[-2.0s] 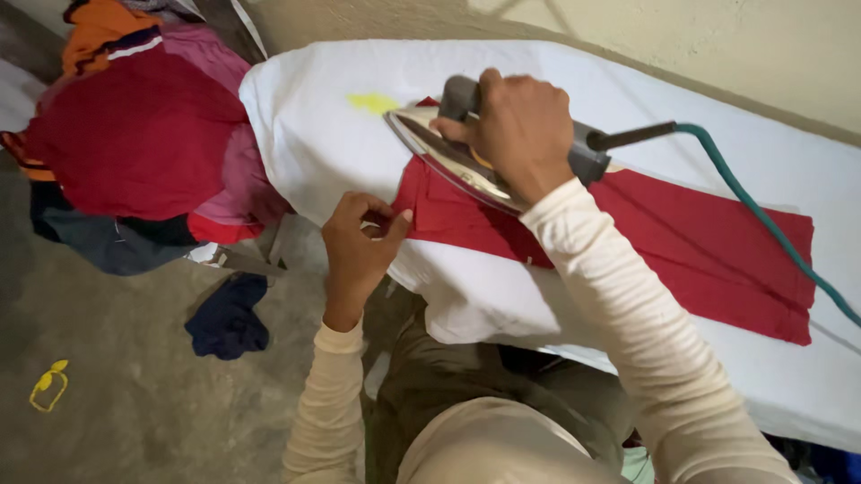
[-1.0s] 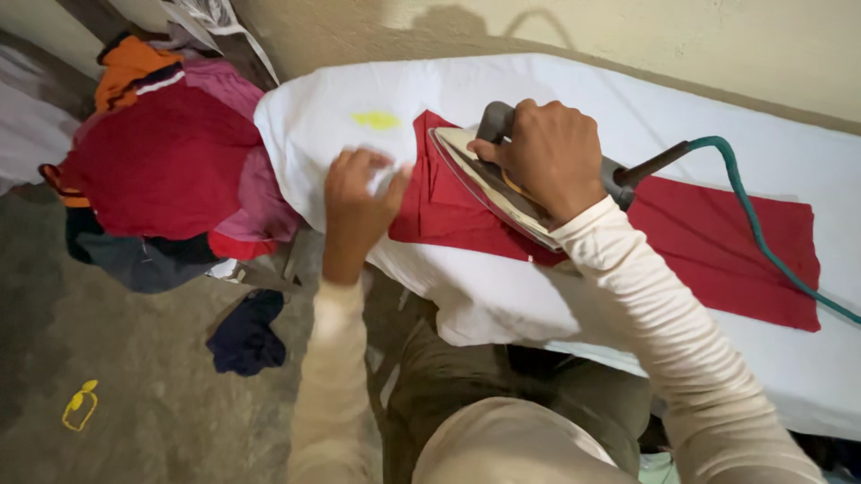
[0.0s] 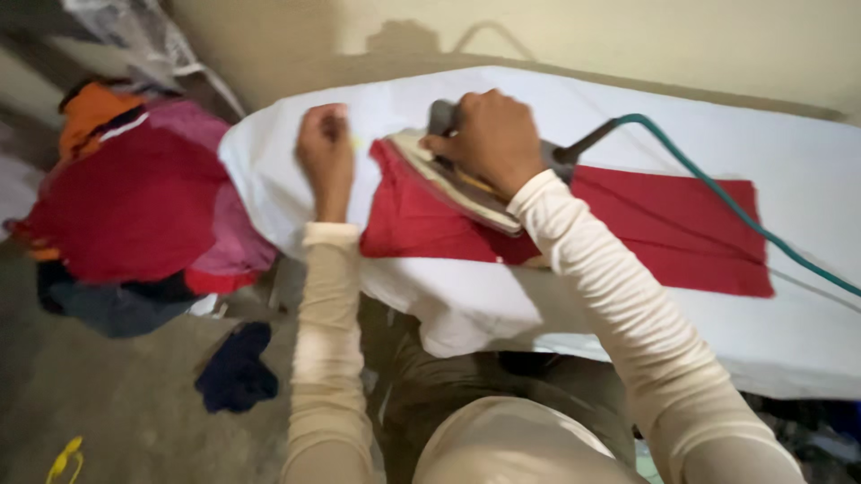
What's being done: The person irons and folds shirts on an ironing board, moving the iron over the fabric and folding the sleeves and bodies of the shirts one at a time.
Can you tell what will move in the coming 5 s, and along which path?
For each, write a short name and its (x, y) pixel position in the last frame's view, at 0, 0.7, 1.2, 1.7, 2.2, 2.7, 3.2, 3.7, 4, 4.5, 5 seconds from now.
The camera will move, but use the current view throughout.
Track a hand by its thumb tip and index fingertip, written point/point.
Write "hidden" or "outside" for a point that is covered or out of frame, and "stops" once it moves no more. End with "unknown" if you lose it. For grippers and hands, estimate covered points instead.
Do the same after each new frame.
grey electric iron: (478, 172) (791, 221) (844, 238) outside outside outside outside outside outside (815, 214) (480, 223)
red Chanel Mickey Mouse shirt: (579, 218) (579, 218) (579, 218) (555, 215) (589, 221) (656, 236) (532, 209) (462, 223) stops
left hand: (345, 112)/(341, 114) (466, 207)/(458, 165) (488, 224)/(476, 175) (501, 236)/(490, 182) (526, 244)/(512, 180) (445, 153)/(509, 172) (470, 203)/(470, 176) (495, 217)/(484, 172) (517, 228)/(476, 176) (461, 233)/(426, 192) (398, 273)/(344, 228)
right hand: (424, 145)/(472, 134) (677, 199)/(728, 191) (728, 212)/(787, 211) (702, 233)/(744, 253) (783, 207)/(835, 201) (612, 190)/(660, 120) (583, 211)/(603, 179) (569, 217)/(589, 176) (543, 254)/(577, 199) (803, 176)/outside (500, 254)/(531, 208)

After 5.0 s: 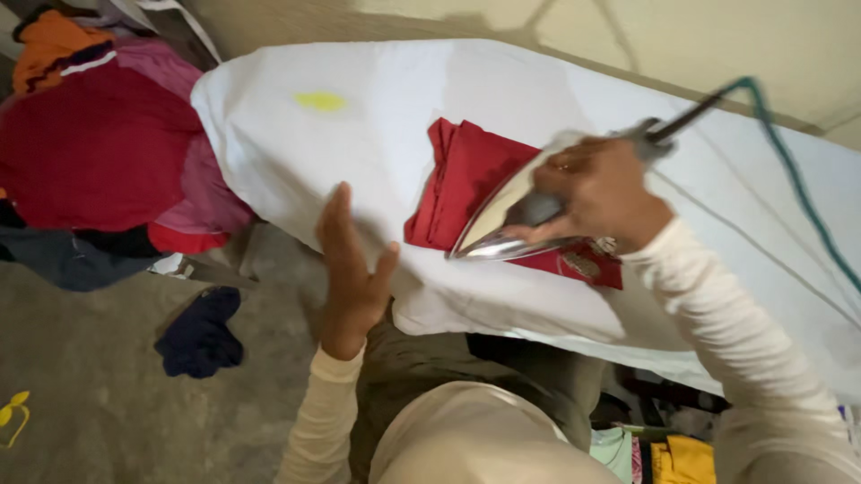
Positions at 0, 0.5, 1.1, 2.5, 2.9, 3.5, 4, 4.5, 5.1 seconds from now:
grey electric iron: (549, 199) (476, 148) (534, 134) (528, 170) (517, 180) (759, 198) (789, 244) (749, 241) (575, 229)
red Chanel Mickey Mouse shirt: (491, 195) (491, 195) (491, 195) (491, 195) (491, 195) (534, 201) (610, 170) (547, 208) (540, 199)
left hand: (399, 247)/(347, 193) (379, 213)/(324, 162) (474, 251)/(469, 230) (440, 258)/(425, 263) (459, 285)/(452, 285) (518, 246)/(563, 201) (592, 111)/(610, 138) (511, 248)/(514, 251) (496, 267)/(472, 277)
right hand: (509, 239)/(546, 194) (441, 165)/(479, 124) (472, 129)/(531, 100) (489, 188)/(522, 139) (472, 206)/(508, 150) (710, 150)/(763, 167) (739, 185)/(791, 208) (718, 192)/(764, 203) (487, 207)/(538, 197)

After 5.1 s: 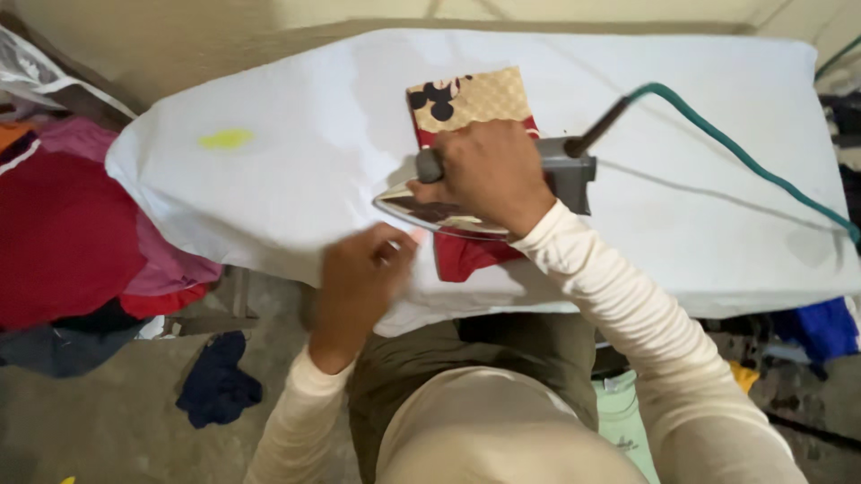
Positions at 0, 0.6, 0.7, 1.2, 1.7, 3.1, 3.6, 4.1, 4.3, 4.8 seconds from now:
grey electric iron: (487, 191) (630, 202) (675, 180) (750, 158) stops
red Chanel Mickey Mouse shirt: (478, 168) (478, 168) (478, 168) (486, 163) (582, 176) outside outside outside outside hidden
left hand: (429, 248)/(413, 264) (525, 193)/(484, 143) (541, 209)/(505, 157) (545, 223)/(511, 167) (601, 251)/(584, 189) (743, 472)/(791, 439) (716, 458)/(759, 427) (716, 425)/(722, 389) (698, 407)/(696, 369) (525, 302)/(518, 273)
right hand: (411, 192)/(458, 166) (562, 171)/(625, 169) (603, 144)/(665, 147) (477, 109)/(474, 70) (650, 157)/(672, 143) outside (719, 476)/(713, 470) (741, 426)/(737, 420) (706, 399)/(703, 389) (550, 295)/(549, 287)

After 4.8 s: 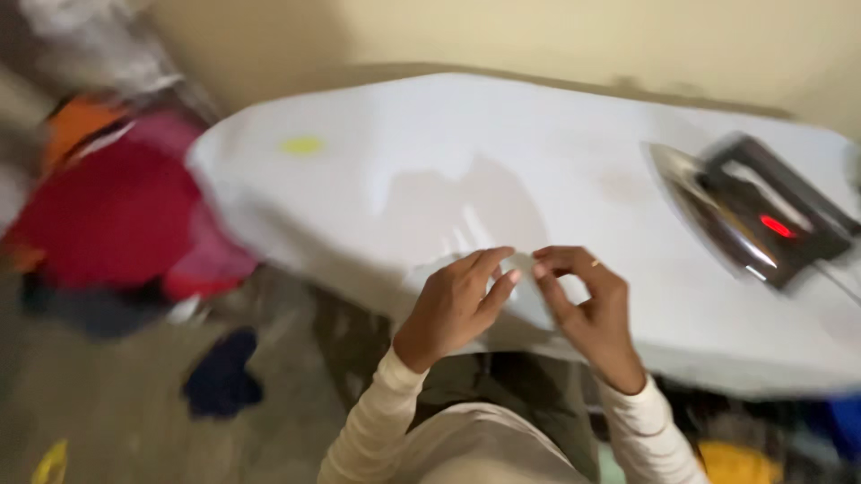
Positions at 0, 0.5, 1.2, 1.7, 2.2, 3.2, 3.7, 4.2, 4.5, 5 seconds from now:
red Spider-Man T-shirt: (110, 215) (110, 215) (54, 224) outside (5, 141) (450, 152) (458, 166) (477, 140) (465, 147) (458, 159)
left hand: (513, 274)/(509, 250) (198, 253)/(176, 251) (127, 261)/(119, 261) outside outside outside (525, 15)/(479, 39) (459, 19)/outside (445, 10)/outside (450, 55)/(453, 5)
right hand: (539, 272)/(538, 265) (286, 169)/(292, 155) (232, 165)/(227, 147) (228, 166)/(224, 147) (198, 236)/(145, 131) (662, 6)/(676, 3) (656, 144)/(681, 134) (754, 135)/(771, 124) (702, 80)/(728, 52) (599, 124)/(616, 54)

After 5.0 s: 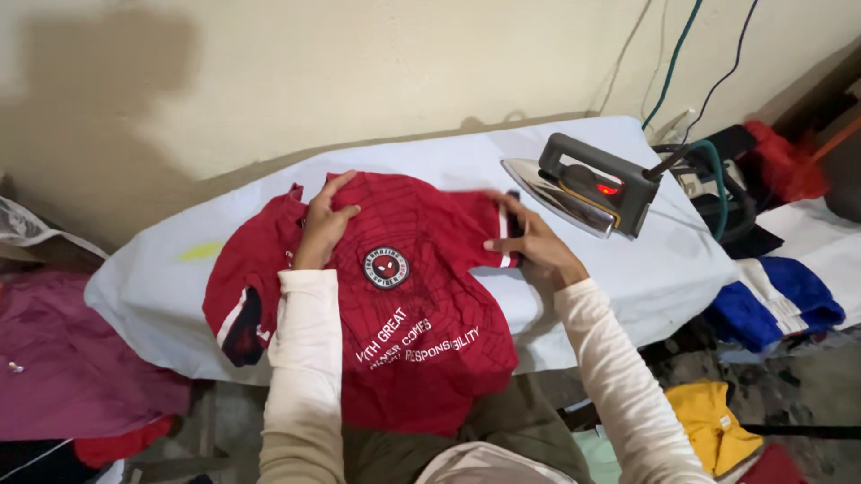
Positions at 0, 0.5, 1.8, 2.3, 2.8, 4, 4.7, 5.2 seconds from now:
grey electric iron: (587, 186) (587, 186) (587, 186) (587, 186) (587, 186) (565, 204) (459, 214) (433, 209)
red Spider-Man T-shirt: (383, 296) (389, 301) (370, 307) (374, 317) (397, 314) (380, 329) (376, 321) (371, 315)
left hand: (359, 211)/(354, 174) (356, 205)/(355, 182) (326, 191)/(310, 191) (329, 204)/(326, 190) (434, 215)/(426, 209) (360, 245)/(331, 231) (349, 212)/(336, 219) (344, 209)/(332, 214)
right hand: (490, 248)/(487, 194) (501, 216)/(509, 181) (495, 240)/(521, 168) (499, 250)/(529, 191) (498, 256)/(509, 207) (558, 182)/(600, 178) (440, 227)/(482, 205) (422, 222)/(460, 201)

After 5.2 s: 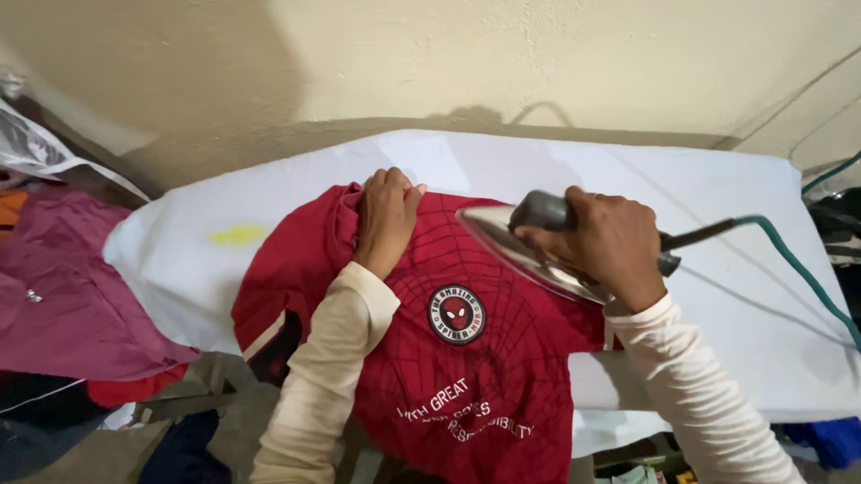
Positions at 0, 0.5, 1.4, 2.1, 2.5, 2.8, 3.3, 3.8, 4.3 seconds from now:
grey electric iron: (554, 249) (480, 220) (565, 245) (488, 230) (476, 236) (535, 217) (647, 339) (614, 285) (629, 307)
left hand: (421, 188)/(405, 192) (353, 152)/(347, 142) (419, 195)/(398, 171) (359, 156)/(349, 145) (344, 149)/(340, 143) (403, 169)/(381, 153) (468, 235)/(442, 216) (527, 376)/(529, 361) (532, 369)/(513, 357)
right hand: (518, 240)/(572, 225) (436, 208)/(488, 180) (528, 246)/(583, 217) (457, 229)/(504, 197) (437, 237)/(483, 201) (487, 201)/(536, 185) (598, 323)/(660, 306) (570, 268)/(631, 258) (585, 287)/(643, 290)

